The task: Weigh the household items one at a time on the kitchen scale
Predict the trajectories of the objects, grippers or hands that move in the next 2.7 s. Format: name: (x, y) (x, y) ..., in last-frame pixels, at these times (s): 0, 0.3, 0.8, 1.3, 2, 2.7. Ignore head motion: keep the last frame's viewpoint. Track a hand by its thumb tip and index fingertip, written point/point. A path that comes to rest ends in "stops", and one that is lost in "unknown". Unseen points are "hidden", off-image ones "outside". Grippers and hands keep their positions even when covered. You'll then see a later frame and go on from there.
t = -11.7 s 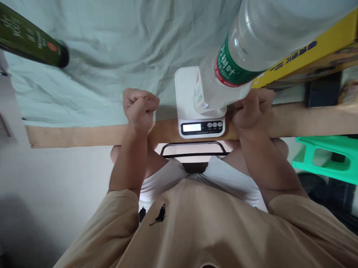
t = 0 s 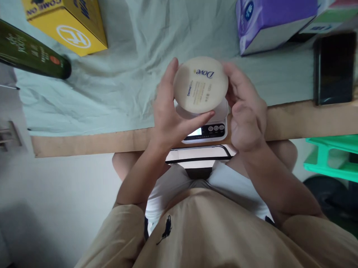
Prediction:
white Dove bottle: (200, 86) (203, 87) (204, 86) (204, 86) (204, 86) (133, 52)
left hand: (208, 129)/(179, 61) (213, 137)/(185, 62) (151, 94)/(138, 119) (155, 95)/(145, 118) (161, 95)/(153, 114) (154, 113)/(79, 40)
right hand: (233, 111)/(226, 64) (231, 107)/(226, 68) (267, 79)/(266, 100) (256, 86)/(259, 105) (256, 88)/(259, 106) (263, 91)/(263, 112)

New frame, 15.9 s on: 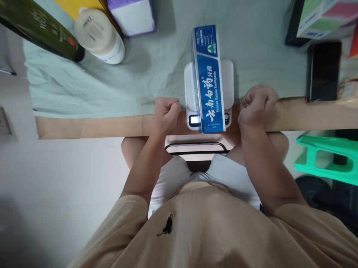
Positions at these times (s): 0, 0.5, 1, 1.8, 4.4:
blue toothpaste box: (208, 80) (206, 79) (147, 73) (134, 67) (153, 75)
pink and white toothpaste box: (338, 13) (338, 13) (338, 13) (338, 13) (215, 74)
left hand: (181, 100)/(165, 115) (214, 135)/(206, 91) unknown
right hand: (254, 91)/(250, 103) (218, 113)/(215, 88) (144, 108)/(146, 88) (123, 103)/(128, 84) (212, 144)/(234, 106)

